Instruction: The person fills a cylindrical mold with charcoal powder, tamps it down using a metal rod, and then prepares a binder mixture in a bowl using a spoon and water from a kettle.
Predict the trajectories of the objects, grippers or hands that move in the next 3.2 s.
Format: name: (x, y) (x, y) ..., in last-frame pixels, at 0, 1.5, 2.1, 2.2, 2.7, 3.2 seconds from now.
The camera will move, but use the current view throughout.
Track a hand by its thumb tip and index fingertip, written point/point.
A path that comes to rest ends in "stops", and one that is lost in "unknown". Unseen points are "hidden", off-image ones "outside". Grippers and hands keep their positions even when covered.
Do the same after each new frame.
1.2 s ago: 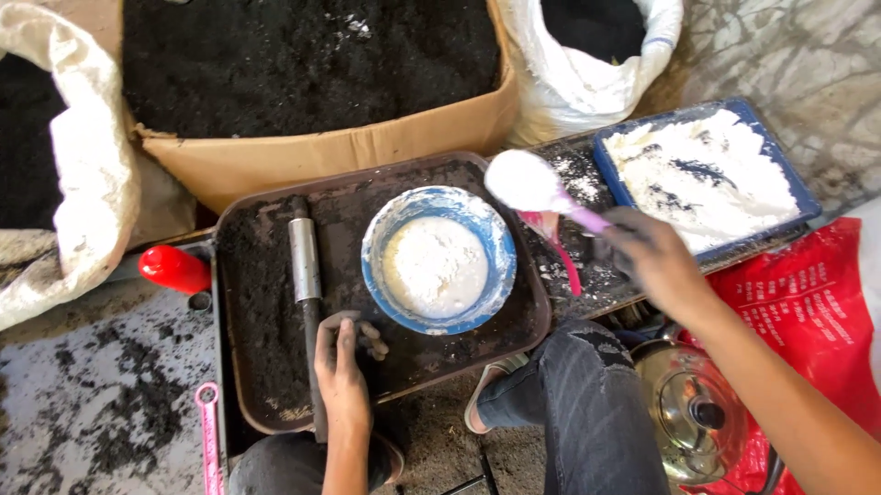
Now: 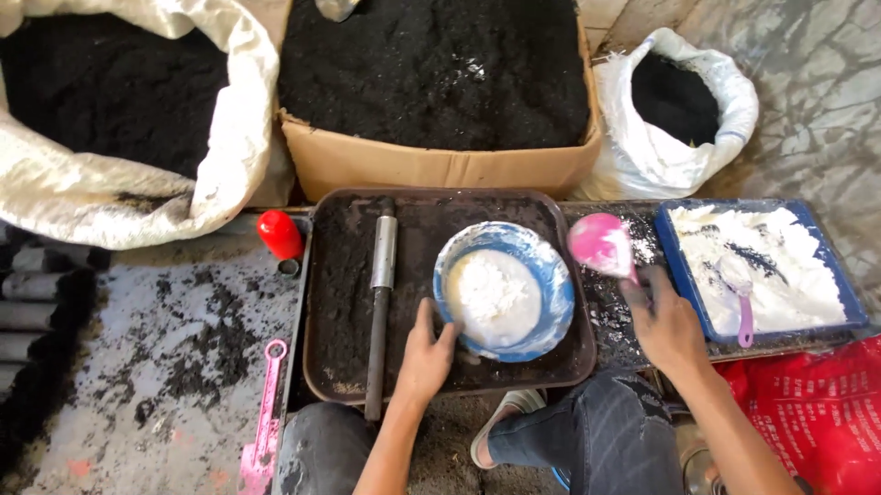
pink plastic scoop: (604, 247) (504, 255) (502, 322) (513, 276) (492, 309) (479, 252)
left hand: (457, 324)/(434, 299) (449, 299)/(427, 289) (434, 305)/(417, 296) (437, 305)/(417, 293) (437, 300)/(405, 294) (431, 301)/(408, 285)
right hand: (628, 287)/(634, 285) (515, 282)/(512, 272) (554, 323)/(528, 315) (565, 291)/(546, 277) (525, 337)/(514, 330) (503, 266)/(498, 259)

